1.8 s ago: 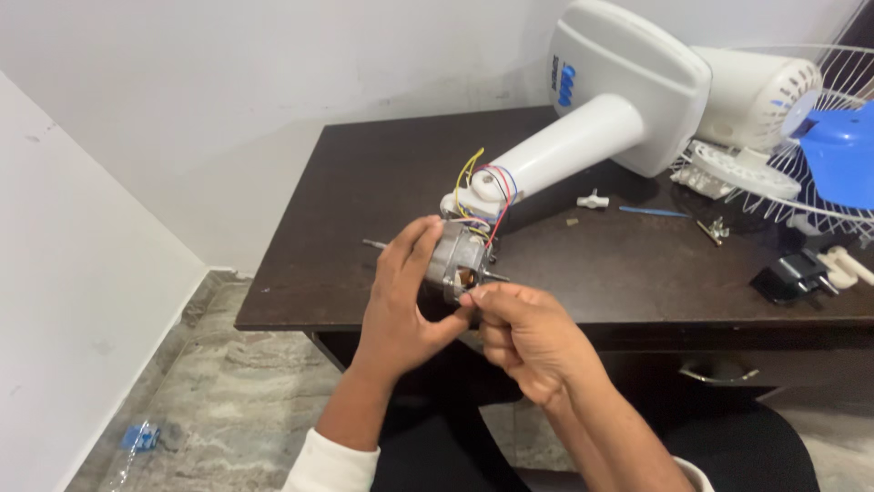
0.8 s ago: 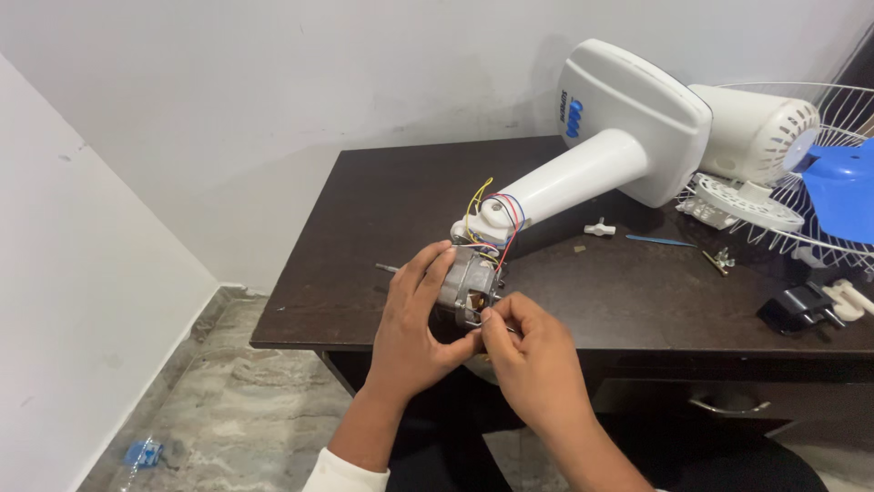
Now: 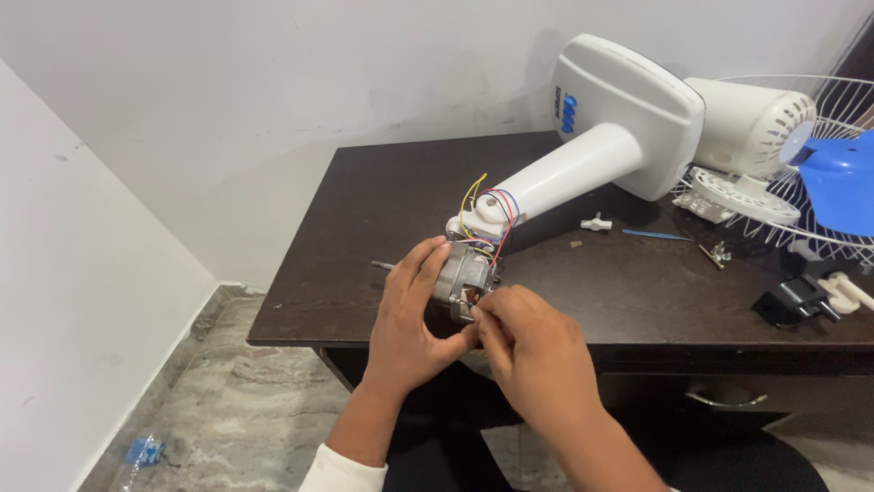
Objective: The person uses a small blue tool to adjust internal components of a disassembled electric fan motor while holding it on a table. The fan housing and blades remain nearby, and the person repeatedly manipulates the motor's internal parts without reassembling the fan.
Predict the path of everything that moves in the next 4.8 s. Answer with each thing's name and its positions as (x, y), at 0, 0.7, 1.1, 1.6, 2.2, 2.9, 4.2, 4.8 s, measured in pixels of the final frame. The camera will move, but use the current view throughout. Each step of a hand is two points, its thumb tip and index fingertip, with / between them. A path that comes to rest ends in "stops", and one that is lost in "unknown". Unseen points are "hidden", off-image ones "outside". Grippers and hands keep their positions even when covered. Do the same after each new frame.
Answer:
left hand: (478, 326)/(444, 245) (480, 327)/(445, 245) (479, 323)/(446, 246) (476, 323)/(446, 244) (476, 323)/(445, 246) (479, 329)/(445, 251) (482, 325)/(441, 246) (479, 323)/(421, 276)
right hand: (477, 315)/(485, 314) (492, 312)/(478, 318) (486, 317)/(486, 306) (482, 325)/(484, 306) (482, 322)/(485, 305) (484, 334)/(483, 312) (474, 316)/(484, 317) (492, 311)/(474, 326)

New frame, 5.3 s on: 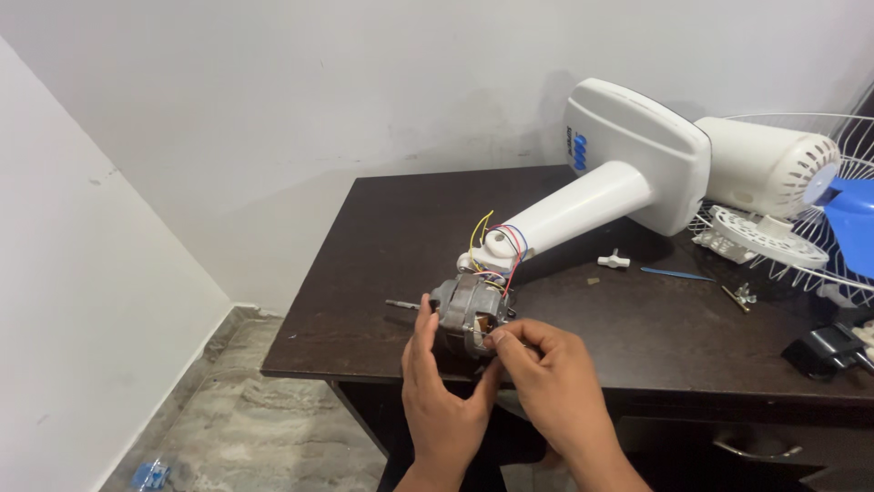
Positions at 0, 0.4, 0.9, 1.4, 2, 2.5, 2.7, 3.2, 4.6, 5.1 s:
left hand: (500, 362)/(432, 316) (506, 340)/(434, 315) (509, 345)/(435, 321) (507, 348)/(439, 322) (505, 359)/(439, 325) (508, 350)/(439, 324) stops
right hand: (498, 334)/(485, 345) (499, 336)/(489, 353) (496, 344)/(483, 360) (498, 351)/(495, 361) (488, 371)/(493, 363) (505, 357)/(507, 376) (507, 355)/(499, 372) (492, 366)/(494, 355) (495, 371)/(486, 348) (510, 354)/(491, 368)

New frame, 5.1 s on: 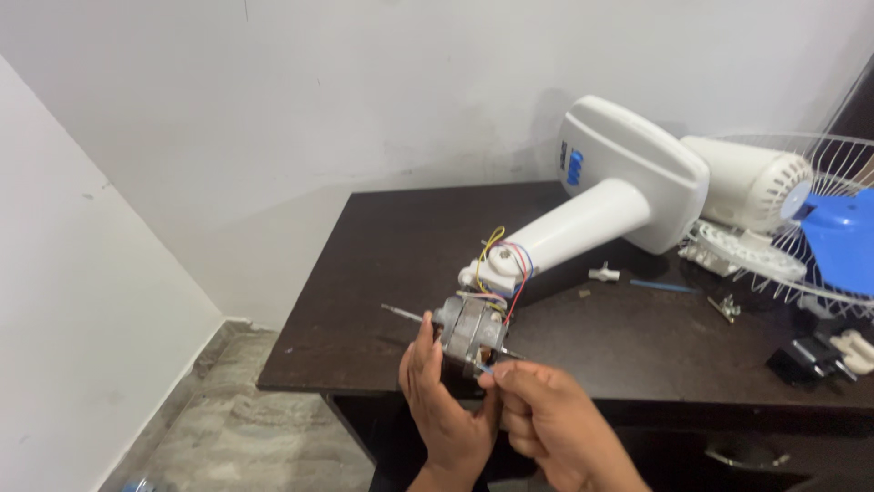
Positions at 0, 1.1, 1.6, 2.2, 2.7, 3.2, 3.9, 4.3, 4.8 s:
white fan stand with attached metal motor: (560, 231) (559, 236) (561, 247) (557, 256) (559, 248) stops
right hand: (505, 372)/(487, 387) (491, 387)/(484, 365) (488, 387)/(492, 380) (482, 386)/(484, 382) (497, 377)/(493, 386) (490, 392)/(490, 375) (489, 376)/(484, 385) (486, 381)/(488, 377) (495, 377)/(488, 394)

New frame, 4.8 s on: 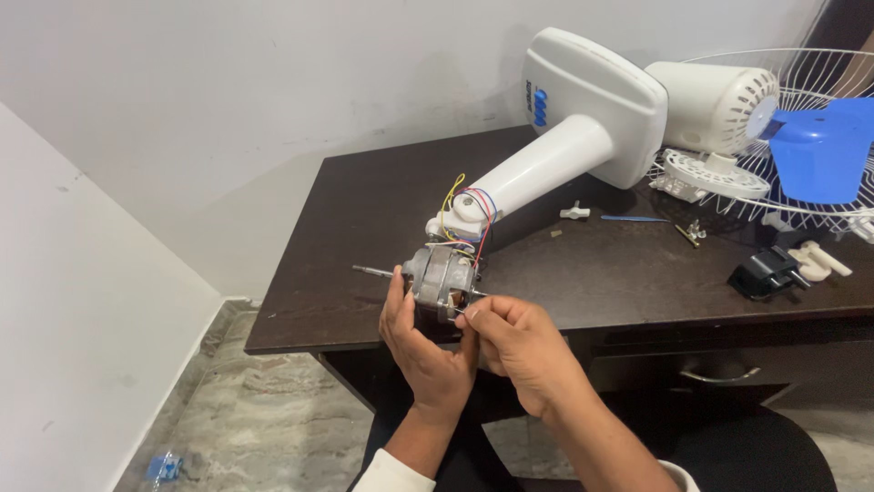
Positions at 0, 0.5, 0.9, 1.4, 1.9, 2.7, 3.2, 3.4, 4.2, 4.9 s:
small blue screwdriver: (462, 313) (457, 314) (465, 309) (460, 318) (454, 309) (482, 309) (470, 307) (471, 304) (481, 314) (460, 308)
left hand: (476, 309)/(411, 292) (470, 311)/(409, 295) (469, 309)/(407, 292) (474, 313)/(406, 298) (464, 310)/(401, 295) (404, 262)/(419, 265) (470, 226)/(428, 198) (460, 233)/(448, 231) (453, 239)/(441, 236) (456, 241)/(443, 239)
right hand: (470, 311)/(464, 328) (458, 322)/(461, 320) (482, 310)/(472, 331) (465, 322)/(473, 325) (462, 328)/(459, 307) (478, 308)/(473, 306) (470, 314)/(461, 302) (469, 310)/(462, 304) (470, 314)/(461, 312) (478, 323)/(458, 308)

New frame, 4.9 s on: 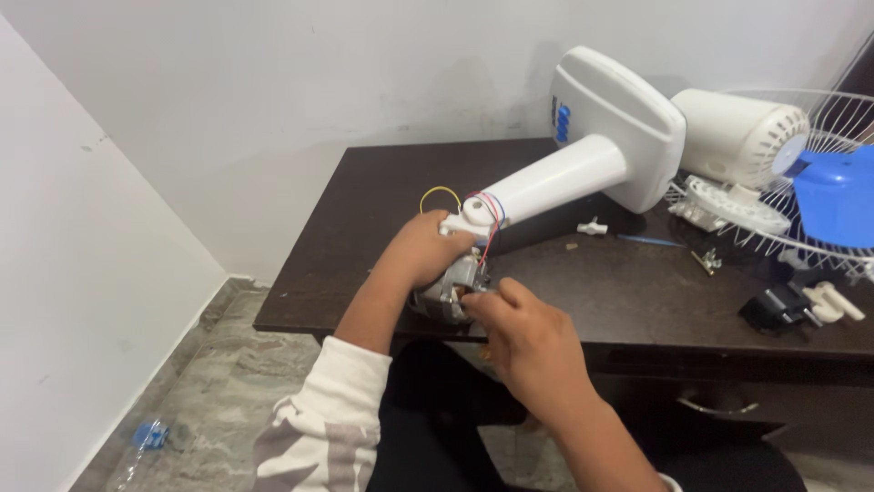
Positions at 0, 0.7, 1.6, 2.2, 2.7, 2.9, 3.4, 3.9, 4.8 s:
white fan stand with attached metal motor: (539, 183) (537, 180) (524, 174) (517, 169) (512, 168) stops
small blue screwdriver: (470, 303) (470, 304) (480, 264) (475, 268) (474, 271) (474, 272) (480, 271) (471, 274) (480, 270)
left hand: (472, 238)/(458, 234) (470, 233)/(458, 222) (470, 203)/(437, 192) (460, 199)/(424, 176) (457, 200)/(420, 181) stops
right hand: (485, 321)/(467, 303) (473, 313)/(468, 296) (487, 262)/(486, 257) (474, 268)/(476, 273) (475, 278)/(472, 268) (467, 274)/(466, 268) (485, 271)/(486, 273) (472, 282)/(466, 265) (482, 276)/(480, 268)

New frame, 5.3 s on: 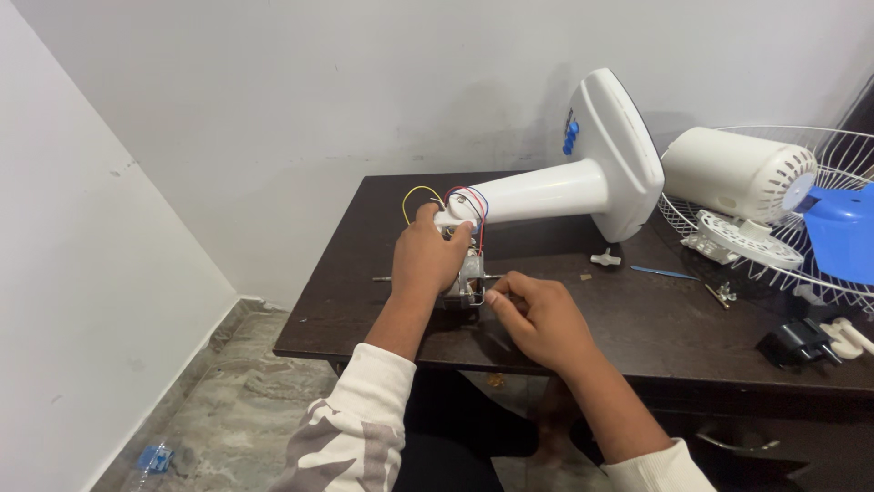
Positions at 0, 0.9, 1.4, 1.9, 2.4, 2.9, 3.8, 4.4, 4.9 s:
left hand: (467, 226)/(433, 211) (470, 228)/(437, 212) (466, 225)/(435, 215) (469, 225)/(440, 221) (461, 223)/(436, 221) (463, 224)/(441, 226) (464, 222)/(445, 226) (460, 220)/(441, 226) (461, 246)/(450, 228)
right hand: (493, 296)/(501, 304) (495, 293)/(501, 308) (488, 303)/(497, 298) (502, 285)/(502, 296) (495, 303)/(493, 288) (500, 297)/(496, 293) (504, 296)/(507, 307) (496, 305)/(499, 296) (509, 302)/(503, 289)

